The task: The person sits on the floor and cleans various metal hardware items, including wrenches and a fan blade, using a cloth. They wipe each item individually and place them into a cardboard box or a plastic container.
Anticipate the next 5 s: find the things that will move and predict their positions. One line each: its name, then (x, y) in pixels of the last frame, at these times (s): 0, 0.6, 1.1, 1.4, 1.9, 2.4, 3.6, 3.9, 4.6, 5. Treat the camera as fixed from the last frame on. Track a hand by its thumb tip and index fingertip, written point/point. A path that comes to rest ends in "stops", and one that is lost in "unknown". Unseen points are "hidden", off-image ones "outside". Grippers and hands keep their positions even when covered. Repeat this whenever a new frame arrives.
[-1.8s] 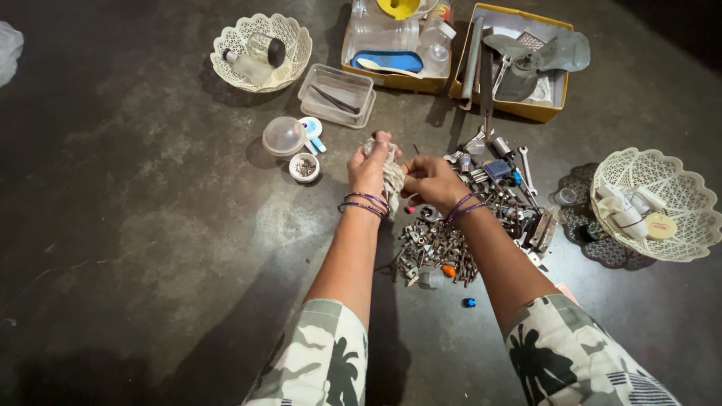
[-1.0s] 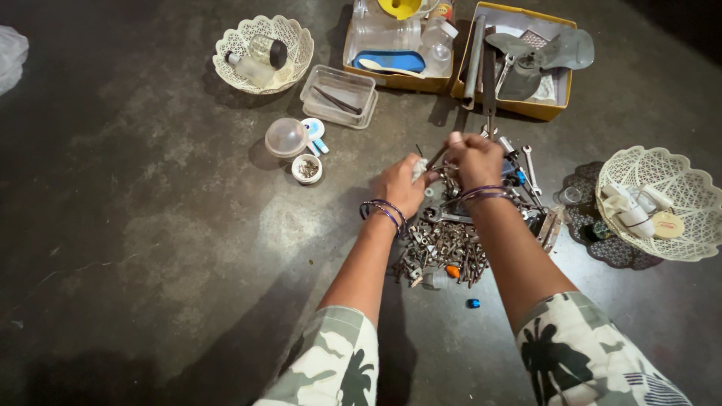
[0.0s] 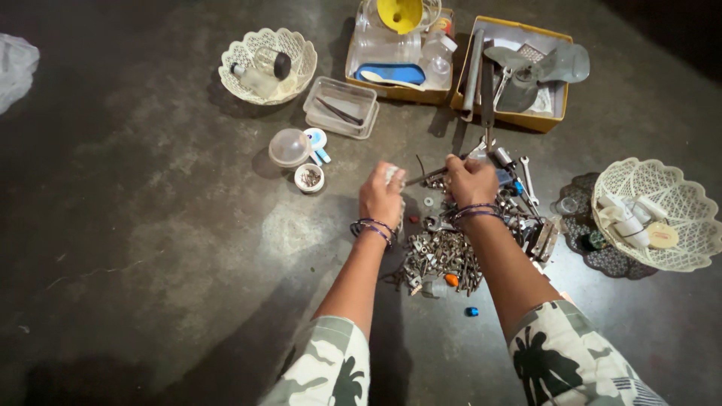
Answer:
dirty grey cloth rag: (395, 178) (376, 207) (376, 207) (376, 207) (376, 207) (376, 207) (376, 207) (376, 207) (376, 207) (381, 201)
long dark metal bolt: (426, 176) (386, 138) (355, 111) (355, 111) (359, 109) (343, 107) stops
silver open-ended wrench: (471, 152) (471, 152) (471, 152) (471, 152) (471, 152) (471, 152) (471, 152) (471, 152) (463, 170) (418, 183)
left hand: (401, 169)/(394, 166) (363, 121)/(370, 119) (334, 102)/(342, 92) (332, 105)/(340, 95) (336, 109)/(344, 96) (370, 130)/(387, 123) (446, 164)/(444, 157) (443, 176)/(439, 159) (441, 196)/(441, 192) (369, 213)/(387, 197)
right hand: (451, 156)/(449, 174) (402, 142)/(400, 142) (364, 120)/(366, 115) (360, 114)/(359, 111) (360, 122)/(357, 109) (403, 158)/(398, 145) (464, 188)/(459, 177) (465, 184)/(461, 179) (451, 183)/(453, 193) (411, 204)/(413, 203)

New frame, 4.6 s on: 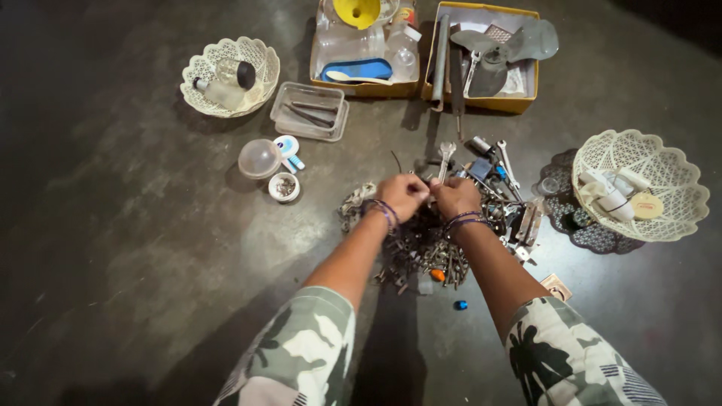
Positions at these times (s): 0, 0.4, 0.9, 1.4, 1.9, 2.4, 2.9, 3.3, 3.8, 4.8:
dirty grey cloth rag: (357, 205) (361, 209) (338, 211) (356, 204) (306, 230) (311, 228) hidden hidden hidden (341, 187)
silver open-ended wrench: (444, 165) (401, 183) (349, 198) (350, 193) (352, 201) (355, 200) (356, 201) (352, 192) (354, 194) (351, 206)
left hand: (425, 194)/(424, 190) (352, 221)/(369, 203) (339, 221)/(338, 203) (356, 209)/(360, 207) (351, 201)/(353, 193) (349, 199)/(350, 182) (339, 185)/(349, 179) (349, 207)/(359, 202) (353, 224)/(363, 216) (332, 192)/(338, 187)
right hand: (433, 180)/(438, 190) (395, 206)/(398, 204) (358, 231)/(366, 213) (364, 222)/(370, 216) (364, 228)/(368, 219) (364, 228)/(369, 219) (360, 231)/(369, 220) (360, 228)/(368, 217) (364, 223)/(372, 215) (358, 230)/(366, 223)

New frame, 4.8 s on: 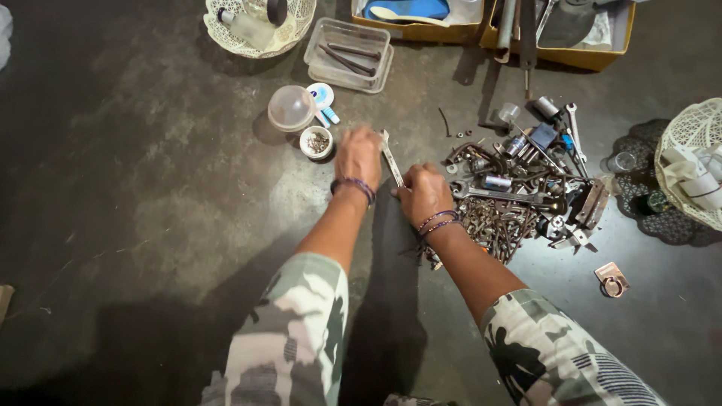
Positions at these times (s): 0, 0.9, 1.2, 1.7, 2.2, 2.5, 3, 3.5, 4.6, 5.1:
dirty grey cloth rag: (382, 140) hidden hidden (410, 147) (420, 141) (426, 124) (424, 140) (395, 150) (400, 126) (404, 125)
silver open-ended wrench: (391, 162) (390, 149) (393, 162) (421, 139) (442, 122) (441, 118) (453, 130) (447, 102) (420, 137) (423, 138)
left hand: (371, 145)/(377, 140) (387, 171)/(396, 161) (377, 187)/(397, 152) (420, 152)/(416, 131) (434, 151)/(431, 129) (443, 129)/(435, 107) (438, 142)/(430, 127) (389, 178)/(409, 145) (405, 114)/(411, 116) (403, 110)/(406, 118)
right hand: (397, 191)/(407, 184) (405, 185)/(407, 177) (403, 187)/(414, 175) (422, 134)/(424, 120) (451, 99)/(462, 89) (447, 104)/(455, 97) (444, 122)/(450, 119) (450, 118)/(445, 128) (437, 146)/(434, 151) (439, 144)/(437, 152)

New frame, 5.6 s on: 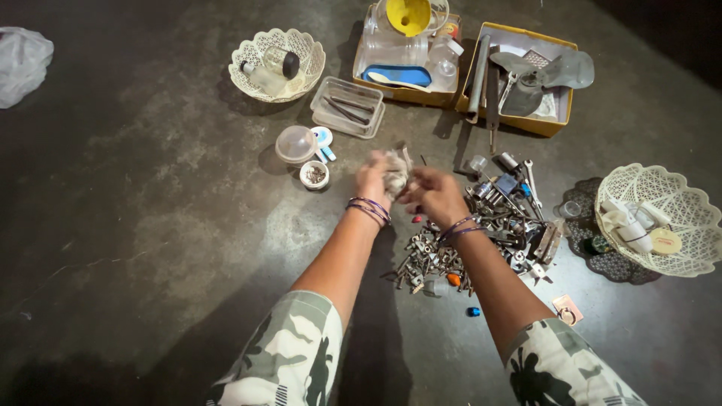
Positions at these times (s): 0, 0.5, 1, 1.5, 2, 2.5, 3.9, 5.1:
dirty grey cloth rag: (396, 171) (417, 173) (418, 196) (396, 172) (382, 183) stops
silver open-ended wrench: (411, 180) (425, 170) (444, 179) (439, 176) (504, 112) (499, 89) (518, 92) (518, 92)
left hand: (383, 150)/(394, 157) (430, 177)/(422, 165) (420, 209)/(422, 192) (404, 166)/(393, 169) (455, 147)/(455, 125) (489, 122)/(503, 103) (526, 157)/(522, 143) (546, 175)/(539, 170)
right hand: (409, 186)/(403, 179) (431, 154)/(436, 163) (458, 150)/(460, 157) (464, 157)/(467, 154) (534, 121)/(533, 121) (507, 107)/(505, 101) (549, 126)/(544, 122) (566, 145)/(561, 130)

